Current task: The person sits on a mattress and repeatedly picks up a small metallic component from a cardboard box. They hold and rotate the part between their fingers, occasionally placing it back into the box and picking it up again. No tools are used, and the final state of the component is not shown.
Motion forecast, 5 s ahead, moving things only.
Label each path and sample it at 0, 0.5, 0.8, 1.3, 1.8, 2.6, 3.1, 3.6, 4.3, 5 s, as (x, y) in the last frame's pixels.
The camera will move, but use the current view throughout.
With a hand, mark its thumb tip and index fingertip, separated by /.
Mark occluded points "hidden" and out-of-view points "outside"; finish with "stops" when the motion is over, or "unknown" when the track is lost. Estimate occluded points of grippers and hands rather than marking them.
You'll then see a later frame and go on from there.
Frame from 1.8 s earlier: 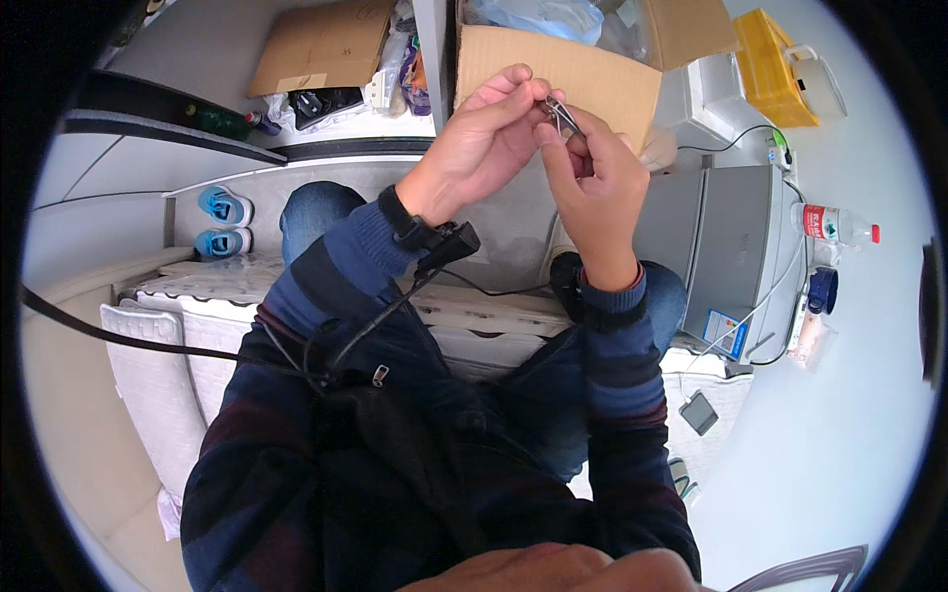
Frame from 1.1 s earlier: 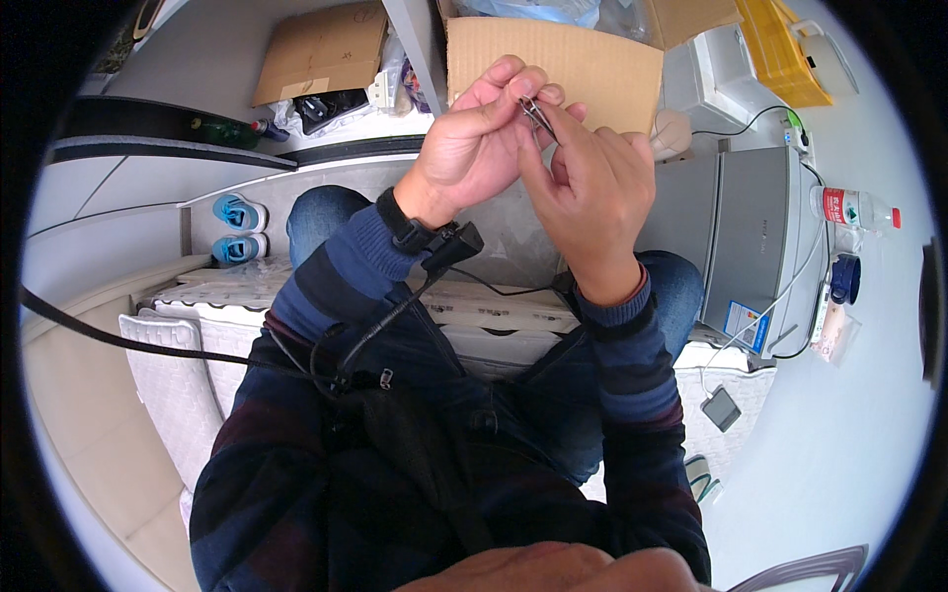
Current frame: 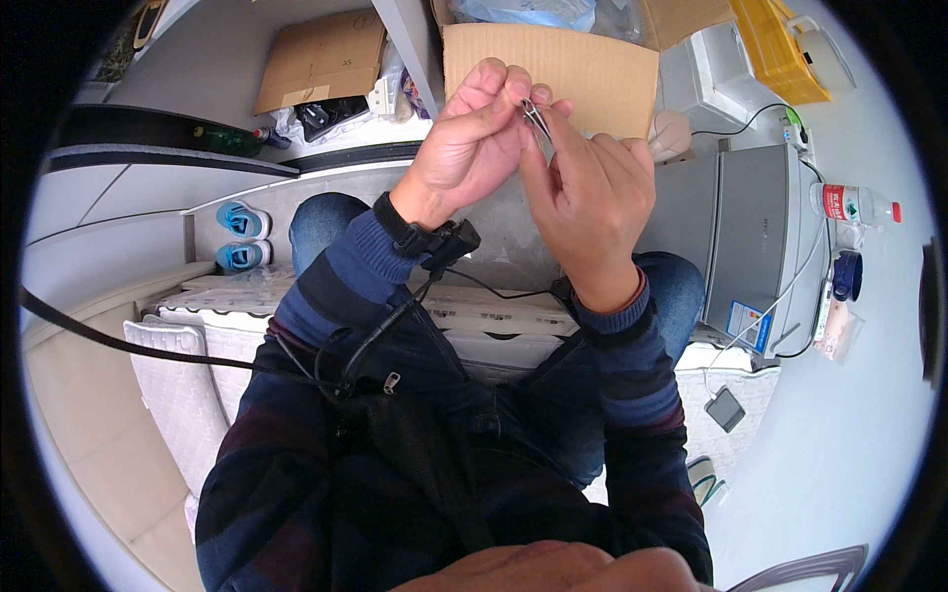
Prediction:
metal nail clipper: (536, 121) (545, 117) (553, 112) (562, 113) (564, 116) (560, 116) (610, 99) (606, 68) (599, 27) (573, 135)
left hand: (503, 98)/(497, 87) (512, 94)/(508, 82) (513, 90)/(518, 80) (516, 86)/(522, 76) (519, 89)/(525, 79) (520, 88)/(531, 81) (522, 101)/(537, 92) (526, 95)/(534, 90) (494, 64)/(507, 49) (487, 98)/(519, 39)
right hand: (528, 135)/(541, 106) (539, 131)/(553, 107) (547, 127)/(558, 109) (552, 128)/(560, 113) (549, 130)/(558, 113) (560, 130)/(567, 115) (605, 103)/(613, 95) outside (581, 47)/(592, 22) (557, 147)/(556, 123)

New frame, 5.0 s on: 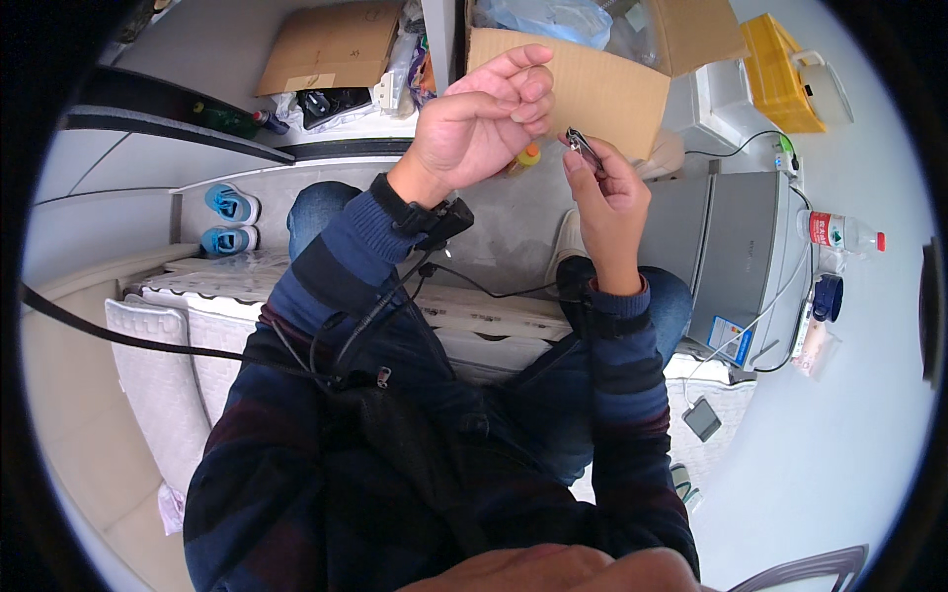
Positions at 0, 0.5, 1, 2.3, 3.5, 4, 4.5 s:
metal nail clipper: (584, 148) (599, 146) (612, 146) (590, 138) (599, 147) (583, 142) (598, 154)
left hand: (513, 104)/(550, 53) (536, 94)/(556, 82) (552, 112)/(567, 106) (580, 141)/(597, 140) (580, 146)/(582, 159) (578, 155)/(581, 146) (586, 160)/(589, 162)
right hand: (568, 159)/(568, 135) (595, 159)/(577, 143) (613, 157)/(582, 148) (593, 148)/(569, 152) (598, 152)/(596, 139) (628, 146)/(608, 148) (626, 150)/(612, 151)

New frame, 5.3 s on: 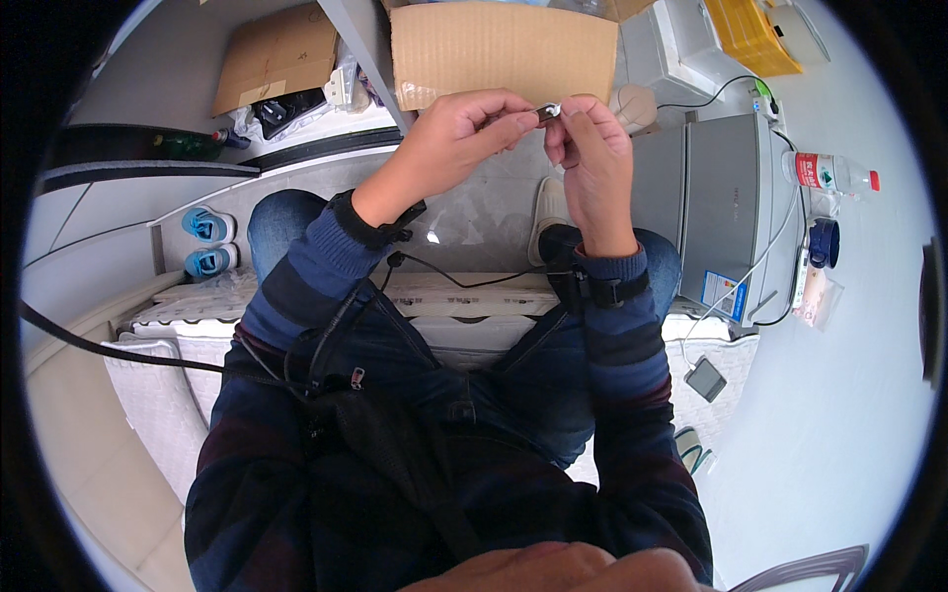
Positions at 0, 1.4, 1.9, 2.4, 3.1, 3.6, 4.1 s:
metal nail clipper: (544, 114) (525, 116) (525, 113) (517, 117) (508, 46) (525, 80) (539, 111)
left hand: (529, 121)/(535, 124) (509, 115)/(514, 131) (508, 114)/(515, 130) (505, 117)/(507, 139) (493, 49)/(502, 73) outside (524, 106)/(533, 124)
right hand: (571, 103)/(559, 114) (550, 107)/(544, 120) (549, 108)/(541, 121) (539, 115)/(533, 123) (558, 109)/(551, 122) (591, 101)/(580, 109) (572, 110)/(555, 124)

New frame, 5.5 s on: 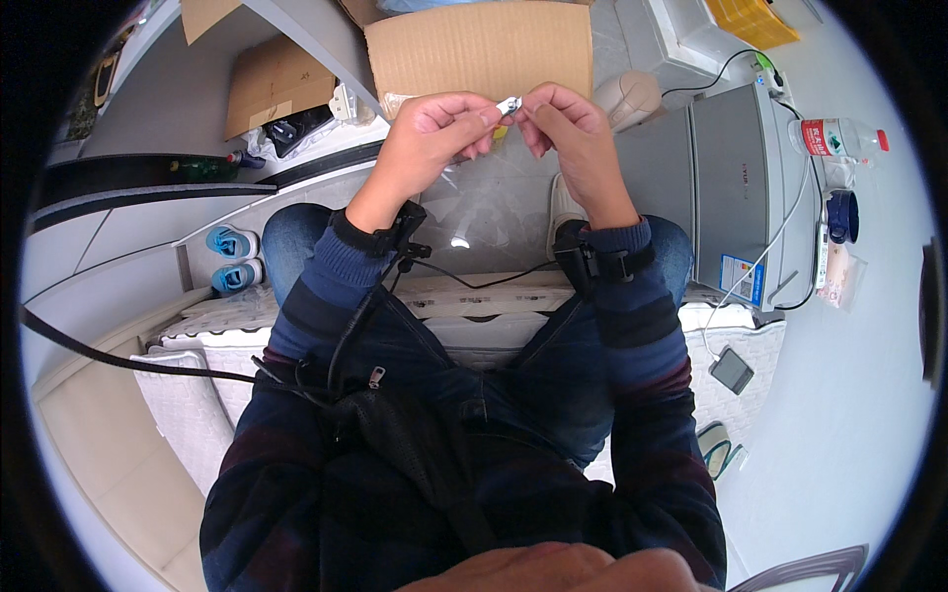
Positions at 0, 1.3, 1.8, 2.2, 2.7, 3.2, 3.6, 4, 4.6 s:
metal nail clipper: (505, 108) (504, 109) (497, 121) (499, 119) (499, 122) (494, 128) (490, 135) (492, 131) (488, 144)
left hand: (491, 112)/(505, 119) (487, 112)/(500, 127) (482, 119)/(493, 136) (484, 118)/(496, 136) (482, 119)/(494, 138) (479, 126)/(486, 145) (475, 131)/(480, 150) (479, 131)/(485, 150) (473, 141)/(477, 153)
right hand: (531, 99)/(518, 114) (528, 103)/(516, 115) (521, 112)/(510, 126) (520, 110)/(510, 124) (518, 111)/(509, 127) (513, 120)/(507, 136) (510, 129)/(506, 146) (510, 126)/(504, 142) (504, 144)/(502, 157)

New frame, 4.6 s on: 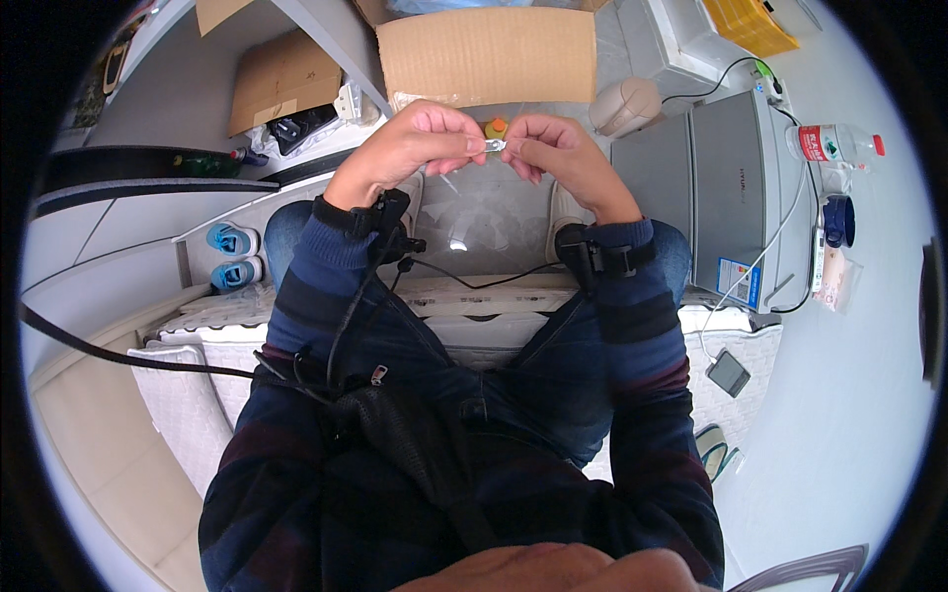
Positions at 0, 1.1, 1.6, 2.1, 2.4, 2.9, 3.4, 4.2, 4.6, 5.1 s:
metal nail clipper: (493, 145) (495, 112) (508, 104) (520, 96) (498, 135) (481, 116) stops
left hand: (480, 141)/(483, 153) (480, 104)/(488, 121) outside (503, 88)/(512, 112) (483, 125)/(498, 150) (460, 109)/(480, 135) (463, 120)/(483, 134) stops
right hand: (509, 145)/(506, 157) (517, 122)/(509, 100) (546, 100)/(527, 91) (557, 114)/(538, 107) (530, 129)/(518, 123) (526, 124)/(510, 100) (525, 129)/(502, 107) (529, 134)/(502, 104) stops

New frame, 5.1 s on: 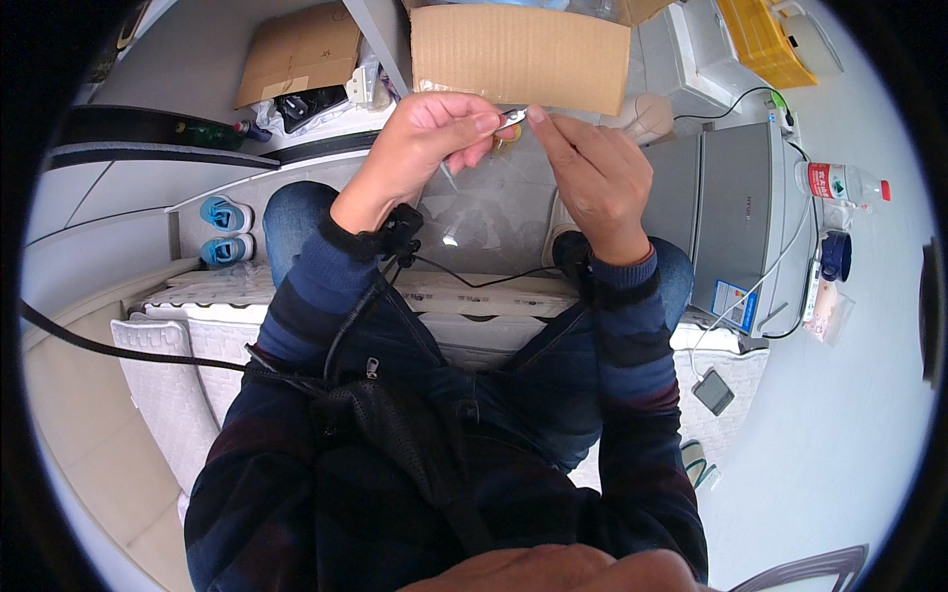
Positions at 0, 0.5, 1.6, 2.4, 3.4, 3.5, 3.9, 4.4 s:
metal nail clipper: (510, 118) (503, 121) (489, 130) (489, 130) (487, 132) (485, 134) (477, 144) (490, 129)
left hand: (493, 115)/(510, 131) (484, 115)/(499, 135) (473, 122)/(482, 142) (474, 120)/(486, 139) (470, 124)/(482, 139) (467, 126)/(480, 141) (463, 131)/(466, 155) (479, 113)/(489, 134)
right hand: (556, 145)/(534, 110) (551, 142)/(529, 118) (540, 152)/(516, 128) (538, 148)/(519, 128) (534, 156)/(513, 135) (533, 158)/(511, 138) (525, 163)/(502, 147) (526, 147)/(535, 105)

